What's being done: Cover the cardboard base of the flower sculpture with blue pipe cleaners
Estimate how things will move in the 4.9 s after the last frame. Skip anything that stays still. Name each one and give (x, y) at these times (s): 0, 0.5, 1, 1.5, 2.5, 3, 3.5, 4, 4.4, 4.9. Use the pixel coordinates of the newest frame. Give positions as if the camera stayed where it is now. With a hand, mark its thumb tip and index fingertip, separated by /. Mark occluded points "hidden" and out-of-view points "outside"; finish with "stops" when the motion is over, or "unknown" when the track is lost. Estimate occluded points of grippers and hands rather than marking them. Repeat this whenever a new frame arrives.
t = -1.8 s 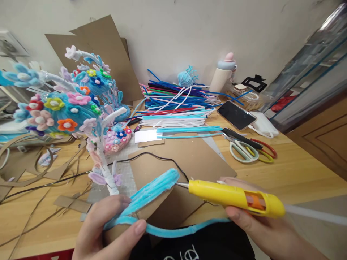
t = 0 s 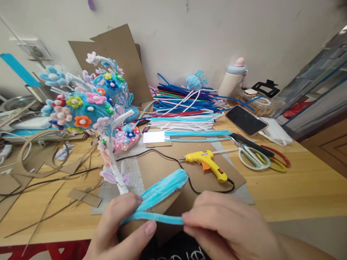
flower sculpture with blue oval base and white stem: (156, 196) (159, 197) (158, 199) (157, 203) (174, 200) (178, 203) (179, 203) (168, 199) stops
light blue pipe cleaner: (172, 220) (179, 202) (186, 195) (185, 197) (195, 208) (196, 214) (194, 214) (185, 211) (184, 214) (185, 208)
left hand: (131, 219)/(147, 227) (133, 224)/(150, 225) (129, 226)/(147, 232) (129, 225)/(152, 203) (152, 221)/(167, 215) (159, 210)/(171, 226) (164, 213)/(175, 216) (152, 222)/(162, 221) (144, 221)/(163, 218) (143, 222)/(165, 221)
right hand: (187, 228)/(180, 233) (192, 194)/(193, 206) (187, 193)/(200, 208) (185, 196)/(197, 200) (194, 208)/(197, 211) (191, 207)/(195, 214) (190, 207)/(190, 214) (204, 210)/(195, 219) (200, 212)/(192, 223) (198, 203)/(196, 216)

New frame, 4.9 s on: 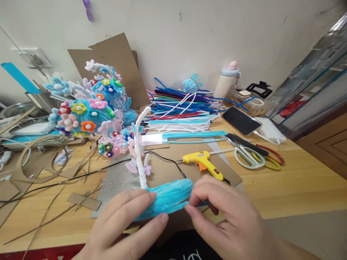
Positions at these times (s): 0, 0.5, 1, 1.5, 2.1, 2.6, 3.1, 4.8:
yellow hot glue gun: (202, 160) (202, 160) (202, 160) (202, 160) (202, 160) (202, 160) (202, 160) (256, 219)
flower sculpture with blue oval base and white stem: (163, 199) (162, 200) (164, 198) (165, 211) (160, 209) (159, 202) (157, 203) (163, 198)
light blue pipe cleaner: (180, 207) (180, 205) (193, 197) hidden hidden (177, 220) (183, 237) (199, 230)
left hand: (141, 222)/(162, 220) (141, 223)/(159, 222) (140, 209)/(152, 211) (147, 229)/(153, 218) (154, 215)/(159, 202) (144, 208)/(150, 200) (146, 208)/(151, 201) (166, 213)/(151, 203)
right hand: (193, 202)/(191, 214) (191, 199)/(192, 206) (182, 198)/(175, 190) (184, 215)/(176, 212) (179, 216)/(168, 199) (193, 222)/(191, 234) (212, 209)/(212, 225) (249, 256)/(220, 226)

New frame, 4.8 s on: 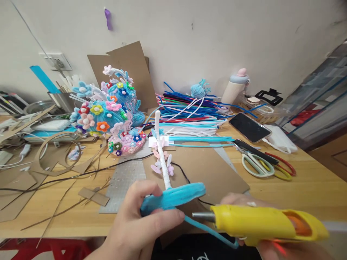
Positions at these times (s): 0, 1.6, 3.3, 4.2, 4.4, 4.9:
yellow hot glue gun: (266, 224) hidden (252, 231) (266, 229) (268, 227) (272, 226)
light blue pipe cleaner: (207, 230) (182, 214) (195, 218) (202, 219) stops
left hand: (176, 211)/(160, 201) (149, 204)/(160, 214) (146, 202)/(155, 202) stops

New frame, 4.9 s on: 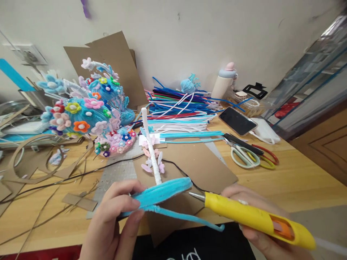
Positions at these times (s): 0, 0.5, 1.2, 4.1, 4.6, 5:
yellow hot glue gun: (256, 219) (249, 214) (245, 205) (229, 198) (217, 197) (216, 158)
right hand: (229, 236)/(221, 209) (237, 228)/(226, 218) (230, 210)/(233, 219) (222, 201)/(219, 206) (212, 200)/(215, 206) (222, 155)/(215, 164)

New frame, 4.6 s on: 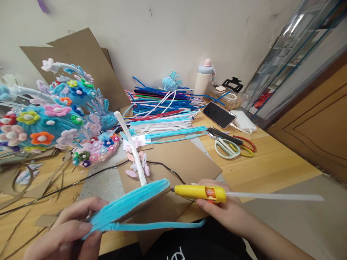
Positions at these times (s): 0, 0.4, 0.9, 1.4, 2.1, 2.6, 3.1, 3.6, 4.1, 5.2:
yellow hot glue gun: (201, 193) (199, 154) (195, 157) stops
flower sculpture with blue oval base and white stem: hidden hidden (132, 207) (132, 209) (128, 216) (128, 216) (128, 218) stops
light blue pipe cleaner: hidden hidden (157, 235) (155, 212) (153, 214) (154, 218) (154, 219) (153, 222) (152, 220) (176, 209)
right hand: (196, 197)/(200, 202) (203, 151)/(199, 160) (166, 256)/(159, 248) (169, 201)/(168, 209) (167, 202)/(165, 210) (167, 207)/(166, 214) (166, 210)/(166, 218) (164, 214)/(163, 224) (162, 212)/(170, 224) (163, 207)/(164, 218)

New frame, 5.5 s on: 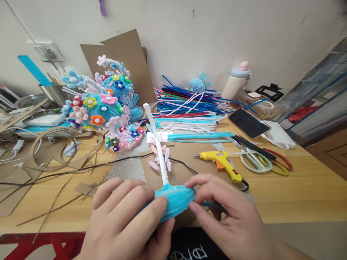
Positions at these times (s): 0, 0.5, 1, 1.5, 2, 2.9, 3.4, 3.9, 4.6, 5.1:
flower sculpture with blue oval base and white stem: (167, 201) (167, 201) (165, 201) (160, 202) (156, 204) (152, 205) (146, 204) (145, 204) (151, 198) (168, 193)
light blue pipe cleaner: (210, 205) (209, 206) (207, 207) (190, 212) (187, 202) (186, 195) (183, 191) hidden hidden hidden
left hand: (159, 206)/(166, 203) (154, 209)/(165, 210) (153, 213)/(162, 213) (142, 208)/(151, 214) (140, 214)/(146, 217) (131, 215)/(135, 216) (123, 211)/(131, 213) (125, 217)/(131, 206) (131, 203)/(141, 194) (152, 193)/(153, 192)
right hand: (194, 201)/(196, 210) (195, 204)/(196, 213) (193, 205)/(194, 214) (199, 209)/(200, 221) (192, 198)/(198, 209) (188, 191)/(191, 198) (185, 190)/(188, 194) (180, 187)/(173, 184) (189, 185)/(182, 180) (200, 184)/(192, 183)

